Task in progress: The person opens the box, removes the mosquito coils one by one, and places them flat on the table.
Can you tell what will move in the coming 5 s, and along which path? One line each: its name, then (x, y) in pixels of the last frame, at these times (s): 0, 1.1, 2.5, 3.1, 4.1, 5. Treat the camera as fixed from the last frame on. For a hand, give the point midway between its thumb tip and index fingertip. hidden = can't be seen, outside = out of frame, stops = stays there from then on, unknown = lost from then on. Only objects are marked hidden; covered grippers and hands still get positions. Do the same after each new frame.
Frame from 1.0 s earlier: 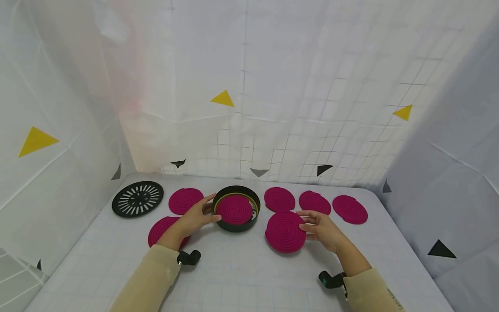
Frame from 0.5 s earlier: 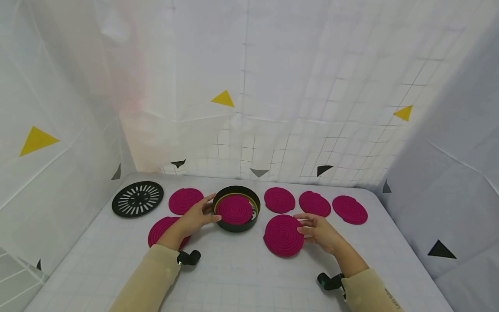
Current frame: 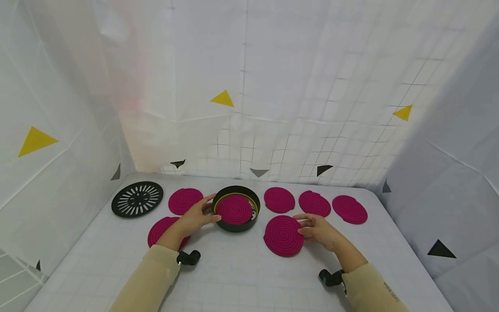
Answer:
right hand: (300, 225) (303, 228) (298, 219) (282, 209) (255, 199) (245, 197)

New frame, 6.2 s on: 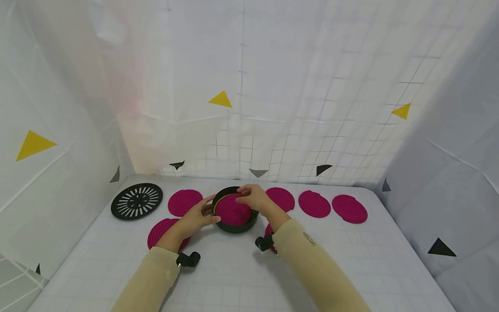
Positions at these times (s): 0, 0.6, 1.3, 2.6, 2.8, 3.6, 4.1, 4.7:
magenta spiral mosquito coil: (233, 210) (233, 209) (233, 207) (235, 206) (237, 204) (256, 200) (275, 201) (294, 208)
right hand: (242, 196) (245, 192) (246, 190) (248, 194) (250, 193) (272, 188) (291, 190) (312, 198)

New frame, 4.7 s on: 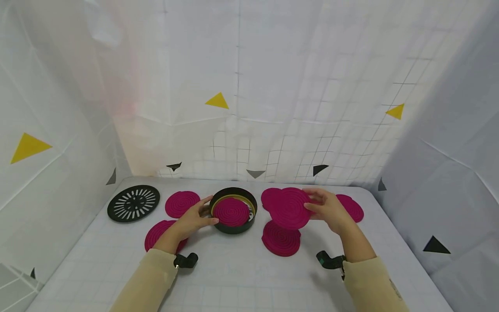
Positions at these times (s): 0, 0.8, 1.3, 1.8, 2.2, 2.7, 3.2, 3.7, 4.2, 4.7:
magenta spiral mosquito coil: (291, 208) (313, 223) (325, 229) (326, 234) (325, 237) stops
right hand: (309, 197) (330, 212) (343, 220) (344, 224) (343, 227) (341, 229) stops

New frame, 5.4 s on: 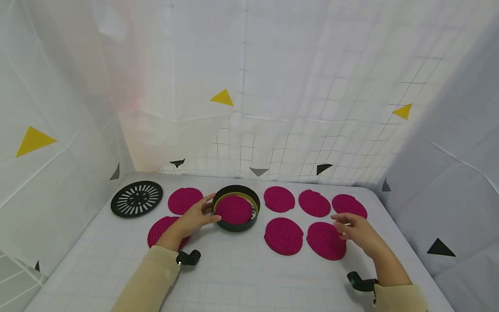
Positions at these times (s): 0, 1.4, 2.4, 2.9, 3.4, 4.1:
right hand: (338, 221) (284, 201) (255, 196) (247, 197) (243, 197) (239, 199)

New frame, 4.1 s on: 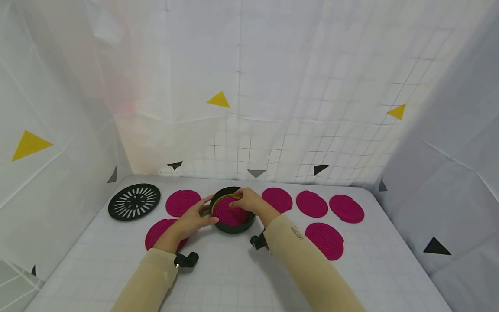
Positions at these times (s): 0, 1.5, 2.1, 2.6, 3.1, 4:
magenta spiral mosquito coil: (232, 211) (231, 207) (231, 207) (233, 203) (243, 200) (276, 197)
right hand: (237, 200) (240, 194) (242, 197) (245, 193) (256, 188) (293, 186)

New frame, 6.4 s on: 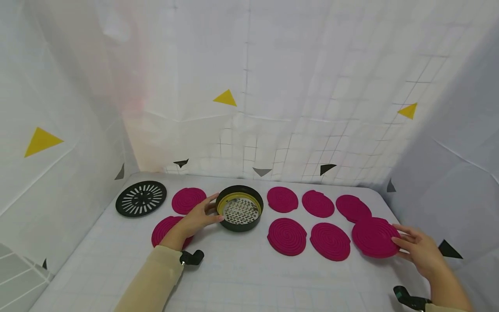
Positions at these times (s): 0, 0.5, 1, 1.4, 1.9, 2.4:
right hand: (392, 231) (395, 237) (396, 245) stops

